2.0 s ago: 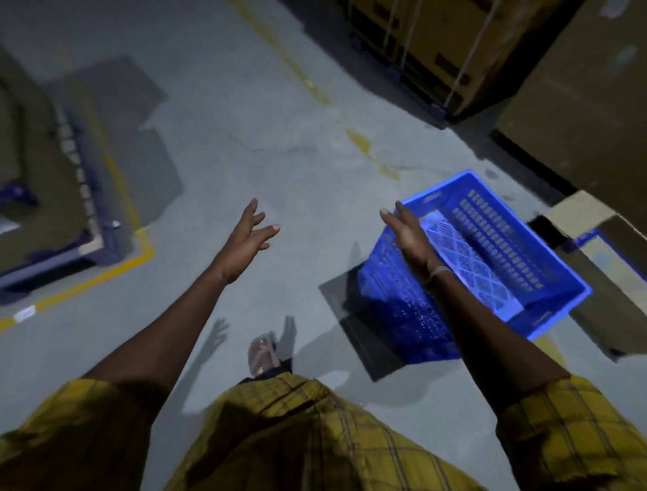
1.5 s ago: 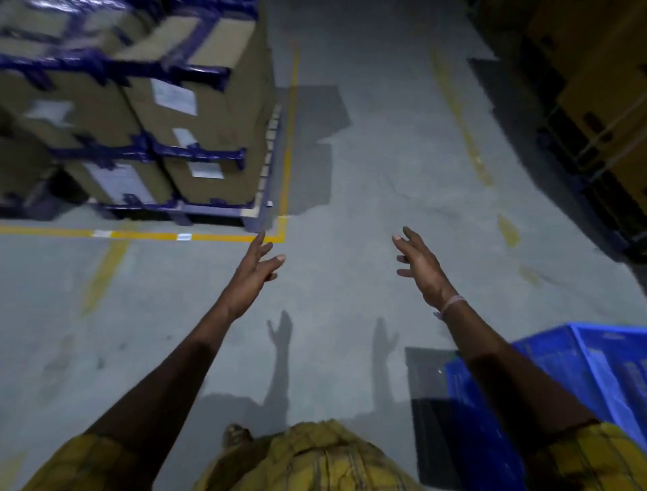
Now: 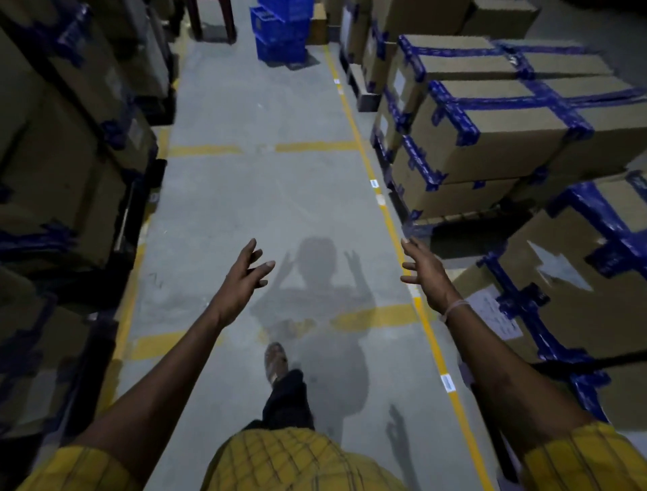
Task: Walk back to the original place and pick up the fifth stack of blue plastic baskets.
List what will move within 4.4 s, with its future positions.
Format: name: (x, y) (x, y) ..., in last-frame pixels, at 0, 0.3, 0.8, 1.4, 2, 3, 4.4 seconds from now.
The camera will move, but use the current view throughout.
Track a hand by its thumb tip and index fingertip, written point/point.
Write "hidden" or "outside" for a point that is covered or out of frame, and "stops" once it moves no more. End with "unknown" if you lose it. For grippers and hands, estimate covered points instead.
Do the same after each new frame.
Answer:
left hand: (271, 264)/(255, 239) (257, 183)/(247, 169) (268, 98)/(259, 91) (260, 30)/(252, 27) outside outside outside
right hand: (403, 241)/(409, 237) (356, 155)/(364, 167) (348, 85)/(353, 95) (318, 7)/(323, 23) outside outside outside

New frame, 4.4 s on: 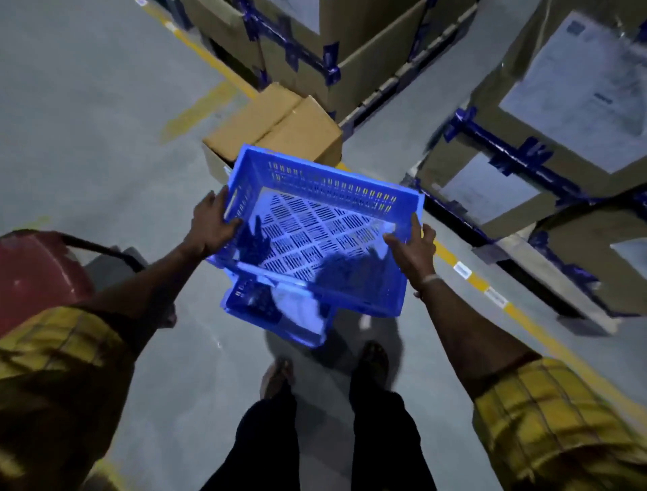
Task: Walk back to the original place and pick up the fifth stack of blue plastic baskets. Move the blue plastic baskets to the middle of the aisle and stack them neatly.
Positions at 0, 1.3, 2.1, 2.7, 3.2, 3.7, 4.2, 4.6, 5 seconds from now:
blue plastic basket with lattice bottom: (317, 233) (399, 251) outside outside outside outside hidden hidden hidden
left hand: (244, 215)/(223, 191) (272, 156)/(305, 110) outside outside unknown
right hand: (383, 232)/(411, 216) (570, 377)/(622, 330) outside outside unknown

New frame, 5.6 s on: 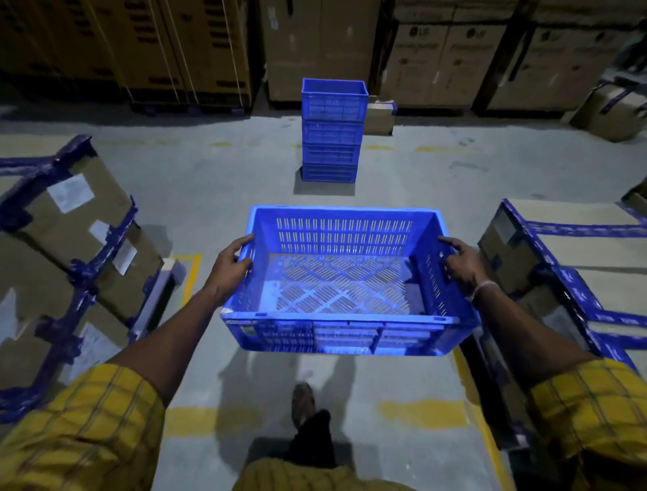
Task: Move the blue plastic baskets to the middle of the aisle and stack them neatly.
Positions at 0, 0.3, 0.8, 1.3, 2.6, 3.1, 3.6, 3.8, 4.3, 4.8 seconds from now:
blue plastic basket with lattice bottom: (346, 283) (341, 204) (346, 131) (347, 84) (340, 54) (336, 57) stops
left hand: (248, 265)/(254, 237) (265, 192)/(271, 170) (290, 121)/(294, 107) (300, 77)/(301, 66) (309, 53)/(308, 48) (306, 54)/(304, 51) (305, 53)/(303, 51) (305, 53)/(303, 52) (312, 56)/(304, 51) (314, 61)/(305, 55)
right hand: (450, 266)/(442, 243) (424, 196)/(417, 181) (407, 131)/(402, 119) (395, 82)/(391, 74) (369, 51)/(370, 50) (366, 57)/(367, 53) (366, 61)/(367, 55) (362, 57)/(368, 55) (358, 60)/(367, 53) (356, 62)/(366, 56)

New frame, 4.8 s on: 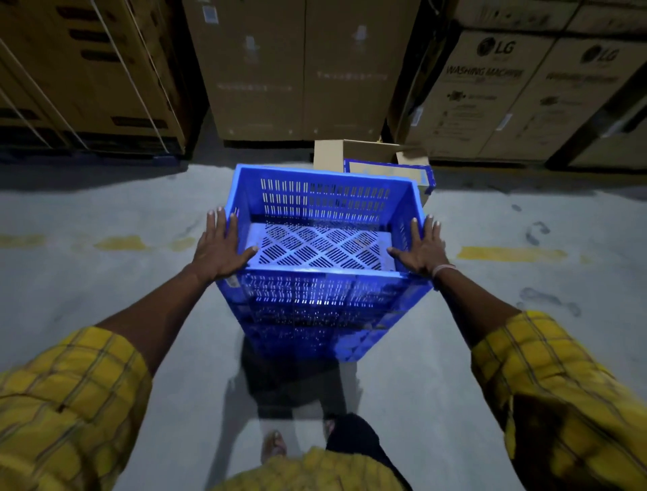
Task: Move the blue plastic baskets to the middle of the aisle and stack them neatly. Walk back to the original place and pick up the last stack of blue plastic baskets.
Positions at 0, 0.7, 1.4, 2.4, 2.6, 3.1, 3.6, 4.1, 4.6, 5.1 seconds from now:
left hand: (255, 247)/(231, 216) (193, 317)/(151, 303) outside unknown
right hand: (388, 250)/(415, 220) (276, 256)/(283, 218) outside/(56, 435) unknown

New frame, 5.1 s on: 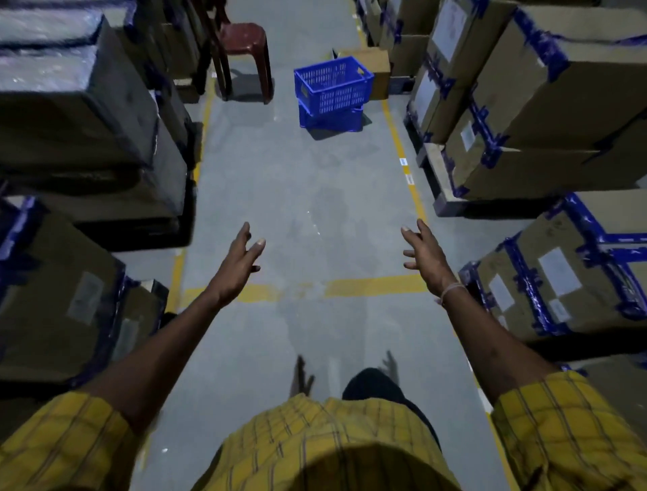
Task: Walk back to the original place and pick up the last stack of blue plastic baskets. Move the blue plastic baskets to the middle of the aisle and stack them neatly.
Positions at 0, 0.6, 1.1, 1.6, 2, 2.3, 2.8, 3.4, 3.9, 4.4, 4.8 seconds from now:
blue plastic basket with solid bottom: (334, 86) (334, 86) (334, 86) (334, 86) (334, 86) (334, 86) (332, 86) (328, 109) (327, 87) (316, 57) (309, 52)
left hand: (262, 241)/(246, 223) (275, 90)/(261, 87) (300, 36)/(288, 35) (314, 7)/(303, 7) (332, 4)/(317, 10) (333, 16)/(318, 18) (321, 45)/(310, 49) (310, 78)/(302, 74) (306, 49)/(299, 46) (302, 13)/(296, 3) (307, 13)/(296, 7)
right hand: (404, 228)/(417, 219) (371, 88)/(383, 94) (372, 23)/(382, 31) outside outside outside (353, 33)/(356, 35) (358, 67)/(355, 62) (358, 34)/(355, 30) outside outside

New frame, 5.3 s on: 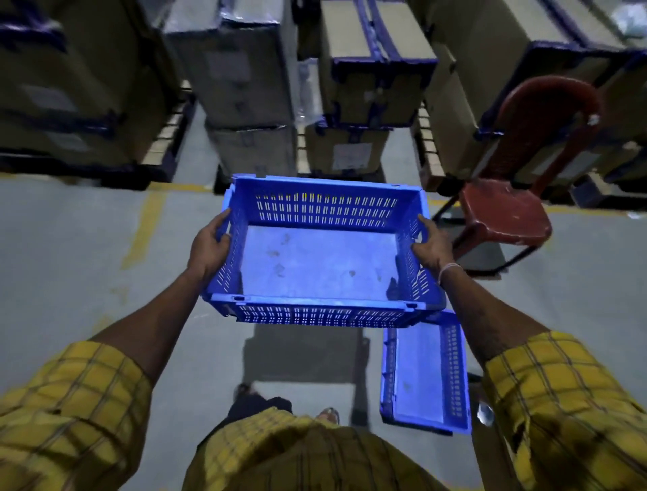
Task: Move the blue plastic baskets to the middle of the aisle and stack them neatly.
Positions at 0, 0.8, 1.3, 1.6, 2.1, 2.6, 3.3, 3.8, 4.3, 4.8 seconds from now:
blue plastic basket with solid bottom: (323, 255) (132, 227) outside outside outside outside outside outside outside outside
left hand: (226, 235)/(228, 212) outside outside outside outside outside outside outside outside outside
right hand: (416, 247)/(419, 221) (172, 157)/(167, 135) outside outside outside outside outside outside outside outside

